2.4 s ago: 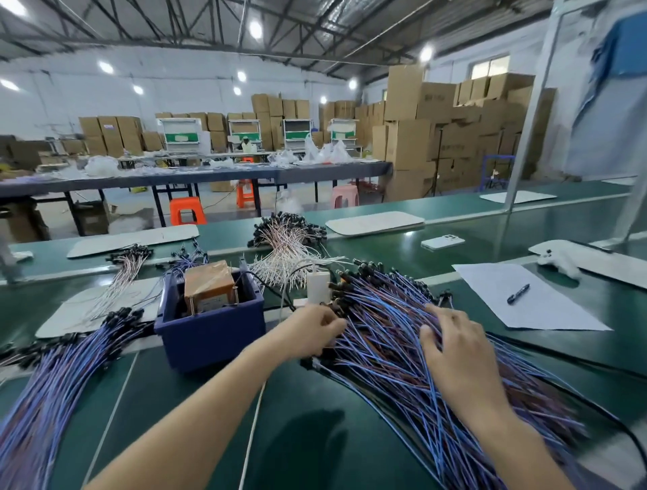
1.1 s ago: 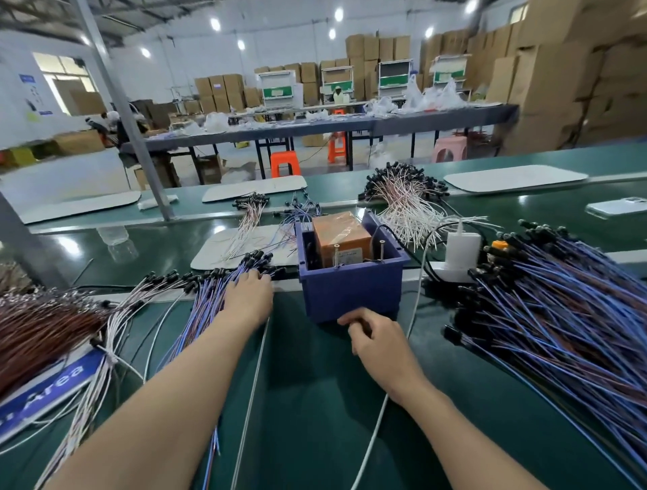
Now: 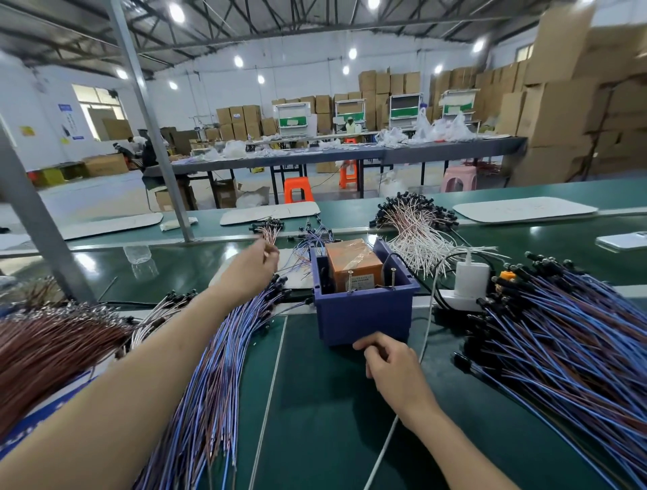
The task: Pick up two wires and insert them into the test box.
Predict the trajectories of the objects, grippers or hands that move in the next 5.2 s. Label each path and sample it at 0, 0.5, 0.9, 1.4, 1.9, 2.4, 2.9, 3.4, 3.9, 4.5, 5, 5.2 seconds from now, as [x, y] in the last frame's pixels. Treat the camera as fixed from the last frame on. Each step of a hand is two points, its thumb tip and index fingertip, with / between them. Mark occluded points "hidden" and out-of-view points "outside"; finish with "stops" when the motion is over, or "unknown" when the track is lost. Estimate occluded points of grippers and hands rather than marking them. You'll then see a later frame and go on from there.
blue and brown wire pair with black lamp: hidden hidden [224, 225] [393, 295] [395, 347] [394, 356] [396, 432] [381, 431] [381, 411] [382, 402] stops
left hand: [275, 252]/[277, 255] [269, 312]/[272, 311] [212, 190]/[218, 191] [383, 303]/[383, 296] [346, 348]/[357, 338] [304, 319]/[318, 297] [377, 364]/[389, 351] [348, 342]/[356, 346] [325, 334]/[333, 330] stops
right hand: [371, 346]/[352, 345] [370, 343]/[352, 344] [370, 343]/[352, 342] [460, 205]/[442, 205] [545, 312]/[557, 305] [480, 315]/[458, 318] [403, 333]/[380, 331] [391, 331]/[376, 332] [417, 324]/[409, 304] [416, 313]/[404, 315] [416, 315]/[406, 309] [416, 317]/[405, 305]

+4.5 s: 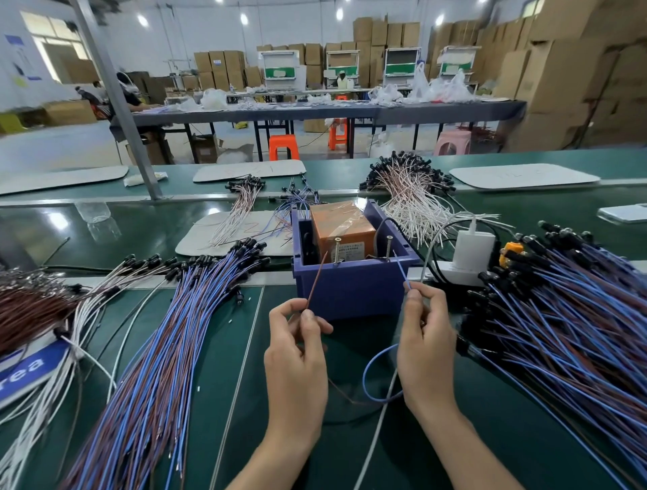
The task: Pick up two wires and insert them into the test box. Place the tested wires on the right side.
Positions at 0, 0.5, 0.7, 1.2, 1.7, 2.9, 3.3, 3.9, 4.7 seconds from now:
blue and brown wire pair with black lamp: [370, 394] [370, 396] [369, 395] [368, 398] [368, 397] [369, 399] [369, 405] [602, 371] outside
left hand: [307, 313]/[312, 305] [310, 312]/[315, 305] [309, 313]/[314, 306] [311, 313]/[316, 306] [313, 315]/[319, 308] [309, 315]/[312, 305] [295, 327]/[275, 296] [591, 352]/[604, 355] [579, 211]/[585, 224]
right hand: [414, 291]/[400, 292] [414, 292]/[401, 285] [412, 294]/[400, 280] [410, 294]/[397, 281] [407, 295]/[393, 281] [406, 297]/[394, 283] [422, 305]/[407, 287] outside/[640, 104] outside

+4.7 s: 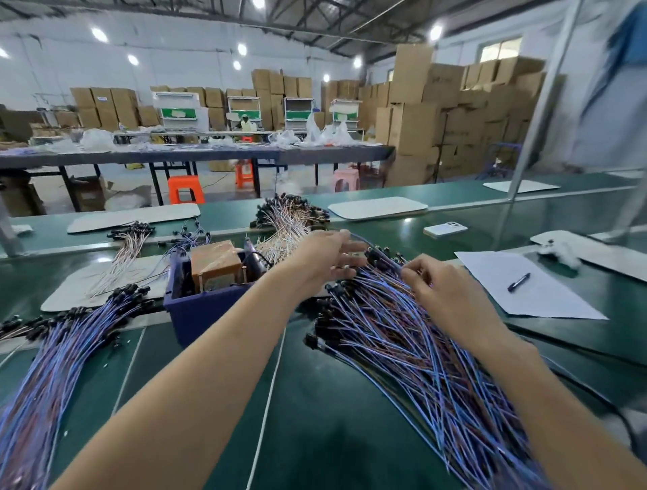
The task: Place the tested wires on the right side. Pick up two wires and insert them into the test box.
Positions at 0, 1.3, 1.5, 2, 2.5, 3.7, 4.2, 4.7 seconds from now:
blue and brown wire pair with black lamp: hidden hidden hidden [21, 279] [187, 441] [234, 428] [226, 425] [232, 401]
left hand: [346, 236]/[355, 244] [97, 338]/[97, 336] [76, 354]/[86, 337] [23, 227]/[27, 225] [273, 348]/[269, 344] [222, 383]/[246, 350] [219, 353]/[219, 356] [167, 348]/[177, 334]
right hand: [402, 270]/[402, 278] [233, 353]/[219, 357] [236, 349]/[222, 355] [237, 347]/[219, 353] [285, 306]/[256, 317] [237, 329]/[224, 338] [220, 339]/[208, 341] [260, 318]/[247, 310]

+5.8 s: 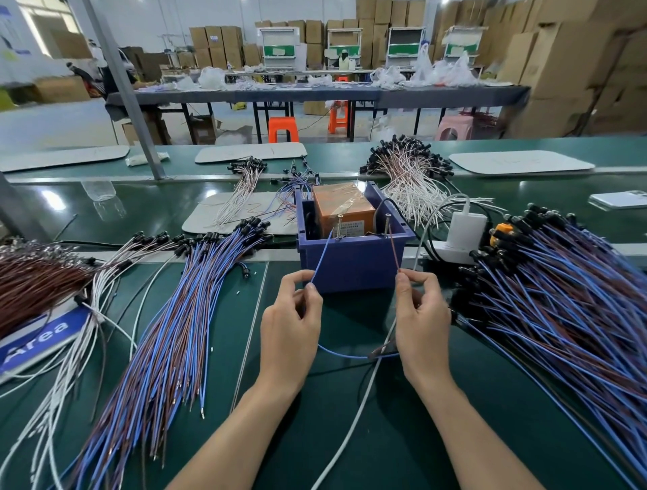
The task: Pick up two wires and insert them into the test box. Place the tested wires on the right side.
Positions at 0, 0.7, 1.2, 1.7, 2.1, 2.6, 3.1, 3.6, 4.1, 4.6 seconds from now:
blue and brown wire pair with black lamp: [362, 357] [362, 357] [360, 355] [377, 359] [498, 326] outside hidden hidden hidden hidden
left hand: [310, 287]/[317, 281] [312, 287]/[320, 282] [295, 284]/[299, 279] [333, 295]/[339, 283] [535, 240]/[540, 243] [575, 140]/[579, 162] [542, 233]/[517, 273] [289, 300]/[278, 311] [229, 271]/[253, 252] [238, 232]/[238, 228]
right hand: [402, 274]/[396, 278] [401, 273]/[396, 277] [404, 275]/[397, 281] [448, 268]/[420, 271] [643, 93]/[575, 68] outside [642, 277]/[629, 250] [355, 305]/[340, 301] [356, 304]/[346, 303] [360, 304]/[347, 304]

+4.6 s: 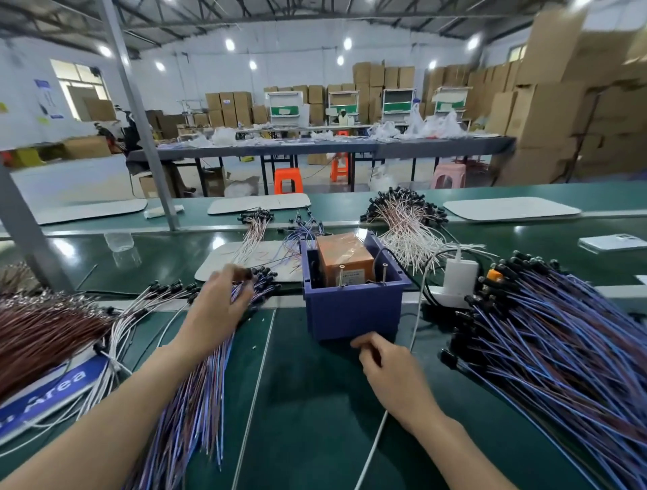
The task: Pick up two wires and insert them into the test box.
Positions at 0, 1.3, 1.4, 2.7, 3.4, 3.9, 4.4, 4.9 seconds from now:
blue and brown wire pair with black lamp: hidden [411, 338] [406, 342] [357, 321] [353, 387] stops
left hand: [250, 281]/[250, 277] [259, 342]/[264, 342] [297, 347]/[305, 377] [352, 339]/[356, 321] [328, 318]/[331, 300] [329, 310]/[332, 299] [333, 313]/[335, 301] [319, 311]/[320, 297]
right hand: [363, 349]/[351, 349] [510, 229]/[501, 211] [505, 232]/[501, 216] [355, 326]/[342, 324] [392, 305]/[390, 298] [391, 302]/[388, 302] [389, 304]/[383, 309] [390, 302]/[386, 303]

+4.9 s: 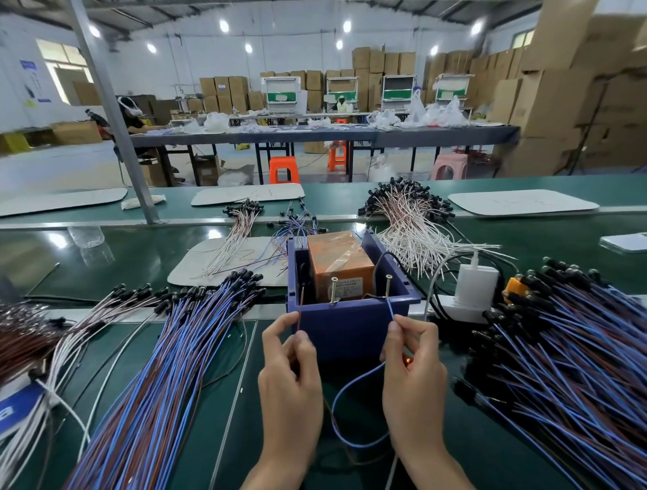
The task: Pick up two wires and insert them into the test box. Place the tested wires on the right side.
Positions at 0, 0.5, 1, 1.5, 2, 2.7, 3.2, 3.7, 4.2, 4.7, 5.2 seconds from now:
blue and brown wire pair with black lamp: [344, 441] [351, 463] [371, 483] outside outside hidden hidden hidden hidden hidden hidden
blue and brown wire pair with black lamp: hidden hidden hidden hidden hidden hidden hidden hidden [189, 370] [347, 336] [390, 415]
left hand: [305, 337]/[306, 319] [287, 350]/[284, 323] [320, 377]/[334, 351] [568, 359]/[620, 354] [591, 222]/[639, 272] [445, 375]/[413, 409] [211, 334]/[209, 346] [218, 316]/[211, 320] [189, 295]/[197, 301] [365, 351]/[367, 342] [293, 355]/[300, 347]
right hand: [395, 327]/[390, 328] [409, 342]/[399, 334] [438, 360]/[431, 357] outside/[597, 183] outside [529, 352]/[516, 322] [319, 379]/[307, 374] [332, 374]/[315, 376] [337, 376]/[319, 382] [453, 249]/[414, 250] [506, 350]/[520, 393]

